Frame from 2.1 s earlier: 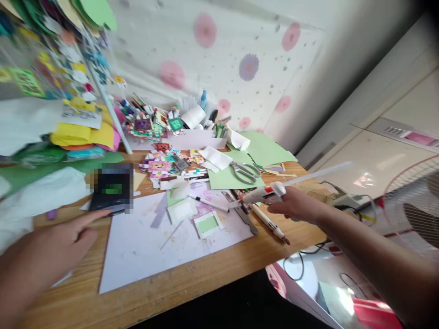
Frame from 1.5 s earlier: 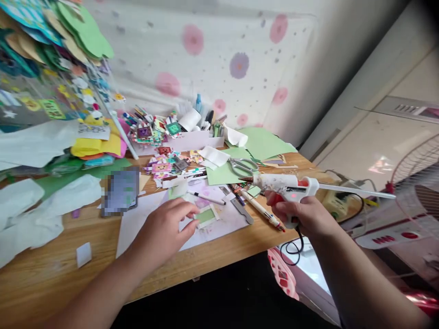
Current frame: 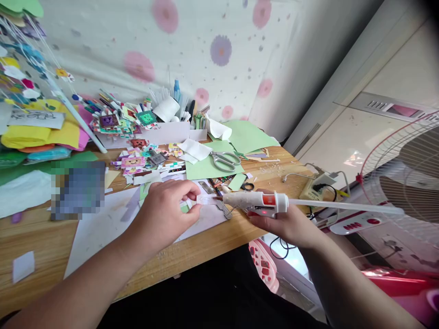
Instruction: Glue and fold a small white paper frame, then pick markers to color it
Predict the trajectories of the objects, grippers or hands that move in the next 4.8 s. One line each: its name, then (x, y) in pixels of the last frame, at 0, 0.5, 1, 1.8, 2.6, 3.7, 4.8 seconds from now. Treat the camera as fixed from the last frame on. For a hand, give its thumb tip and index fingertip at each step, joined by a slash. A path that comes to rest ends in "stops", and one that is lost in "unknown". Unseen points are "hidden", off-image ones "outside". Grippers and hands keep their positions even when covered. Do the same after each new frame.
white hot glue gun: (259, 202) (272, 183) (276, 186) stops
small white and green paper frame: (185, 207) (185, 207) (185, 207) (185, 207) (179, 214) (177, 215) (183, 229)
small white paper slip: (202, 198) (182, 208) (179, 212) (186, 210) (177, 213) (177, 213) (186, 226)
left hand: (195, 203)/(198, 199) (173, 211)/(173, 209) (171, 218)/(168, 213) (167, 228)/(168, 220) (153, 243)/(173, 233) (169, 230)/(168, 207) (184, 249)/(189, 215)
right hand: (248, 219)/(246, 212) (263, 190)/(264, 190) (288, 207)/(293, 202) (185, 216)/(188, 209) (185, 212)/(181, 218) (224, 202)/(216, 202) (225, 215)/(223, 212)

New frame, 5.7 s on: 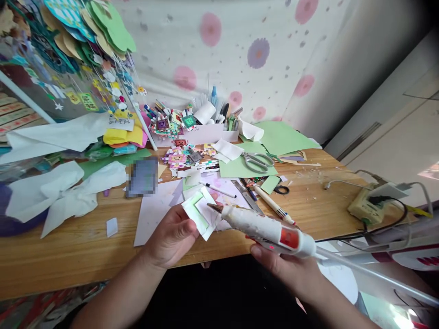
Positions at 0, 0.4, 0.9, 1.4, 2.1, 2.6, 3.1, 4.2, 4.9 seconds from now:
white hot glue gun: (269, 232) (265, 238) (259, 242) (255, 235) (255, 231) (256, 236) (261, 237) hidden (256, 244)
small white and green paper frame: (202, 212) (202, 215) (199, 215) (198, 218) (197, 221) (197, 221) (195, 222) (198, 225) (193, 222)
small white paper slip: (206, 209) (205, 211) (202, 211) (201, 214) (201, 219) (201, 218) (199, 219) (202, 223) (198, 219)
left hand: (196, 222)/(214, 195) (198, 227)/(215, 203) (197, 231)/(210, 206) (195, 232)/(211, 208) (196, 238)/(211, 215) (192, 237)/(210, 212) (189, 239)/(211, 211) (194, 246)/(211, 218) (190, 242)/(209, 212)
right hand: (251, 247)/(251, 240) (249, 251)/(255, 259) (242, 252)/(254, 261) (243, 256)/(239, 247) (244, 252)/(239, 247) (245, 255)/(239, 256) (247, 252)/(244, 255) unknown

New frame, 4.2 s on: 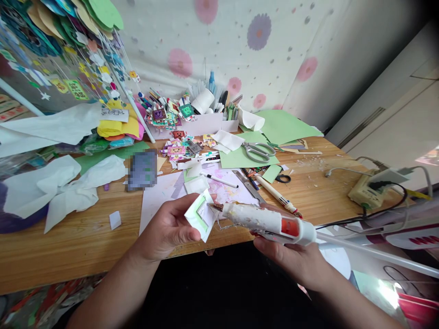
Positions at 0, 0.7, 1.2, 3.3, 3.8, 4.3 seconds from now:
white hot glue gun: hidden (264, 230) (265, 235) (294, 184) (322, 175) (323, 181)
small white and green paper frame: (202, 215) (198, 212) (196, 212) (185, 208) (134, 205) (68, 201)
small white paper slip: (206, 212) (202, 209) (200, 209) (189, 206) (138, 202) (74, 197)
left hand: (200, 235)/(215, 208) (196, 231)/(213, 201) (193, 228)/(208, 196) (184, 217)/(193, 193) unknown

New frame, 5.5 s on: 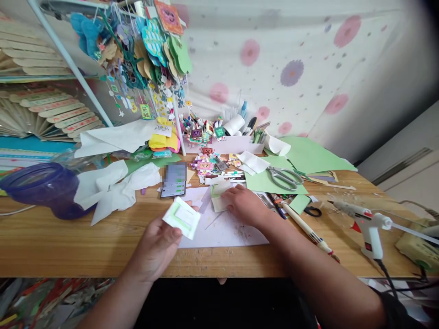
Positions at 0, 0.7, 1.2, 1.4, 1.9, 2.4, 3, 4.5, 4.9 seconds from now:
small white and green paper frame: (182, 218) (209, 206) (211, 207) (215, 212) (216, 209) (217, 209) (213, 203) (227, 213) (223, 207)
small white paper slip: (185, 216) (212, 205) hidden hidden hidden hidden hidden hidden hidden
folded white paper rectangle: (221, 202) (239, 185) (230, 190) (223, 196) (222, 199) (221, 201) (217, 196) (235, 204) (230, 201)
left hand: (179, 227)/(184, 205) (210, 216)/(212, 194) (216, 214)/(218, 194) (219, 214)/(220, 197) (219, 215)/(219, 197) (219, 218)/(220, 201) (212, 202)/(216, 194) (218, 210)/(225, 209) (220, 211)/(221, 206)
right hand: (230, 204)/(224, 201) (241, 185)/(240, 184) (234, 192)/(234, 188) (228, 197)/(231, 193) (225, 200)/(226, 197) (223, 203)/(222, 199) (218, 209)/(223, 185) (235, 214)/(242, 200) (228, 214)/(233, 194)

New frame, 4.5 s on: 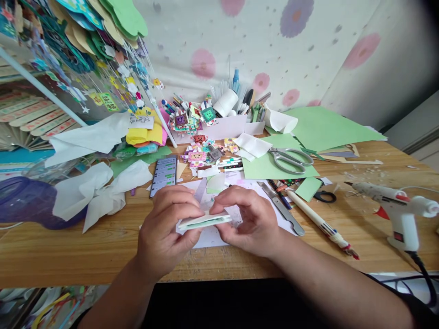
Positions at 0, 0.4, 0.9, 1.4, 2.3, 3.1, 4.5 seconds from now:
small white and green paper frame: (204, 223) (204, 211) (191, 209) (224, 227) (235, 211) (207, 219) (239, 203)
folded white paper rectangle: (204, 218) (204, 207) (191, 207) (224, 226) (234, 209) (207, 218) (239, 203)
left hand: (199, 215)/(203, 217) (204, 214)/(203, 210) (191, 207)/(193, 197) (228, 223)/(226, 221) (227, 209)/(224, 207) (201, 216)/(198, 203) (210, 183)/(219, 173)
right hand: (216, 222)/(217, 209) (212, 218)/(213, 196) (323, 164)/(324, 162) (244, 261)/(241, 203) (245, 207)/(242, 200) (260, 201)/(254, 196) (249, 197)/(240, 193)

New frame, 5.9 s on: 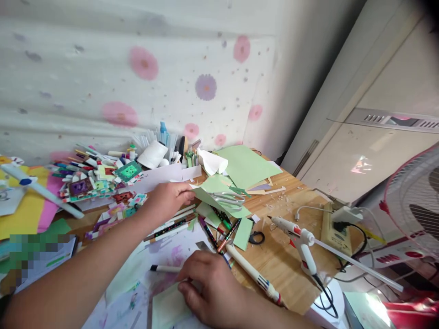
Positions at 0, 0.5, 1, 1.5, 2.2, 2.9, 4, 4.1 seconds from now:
light green paper sheet: (221, 196) (231, 138) (246, 163) stops
grey-handled scissors: (226, 199) (215, 207) (215, 207) (215, 207) (215, 207) (215, 207) (218, 184) (219, 185)
creased white paper piece: (187, 199) (187, 199) (187, 199) (181, 188) (203, 182) stops
left hand: (195, 193)/(196, 198) (213, 121)/(206, 111) (207, 175)/(210, 166) (181, 178)/(179, 171) (177, 202)/(176, 195) unknown
right hand: (181, 288)/(176, 290) (174, 300)/(168, 290) (183, 294)/(175, 289) (179, 302)/(171, 298) (178, 304)/(174, 303) (176, 302)/(173, 300) (174, 306)/(173, 299) (174, 305)/(174, 299)

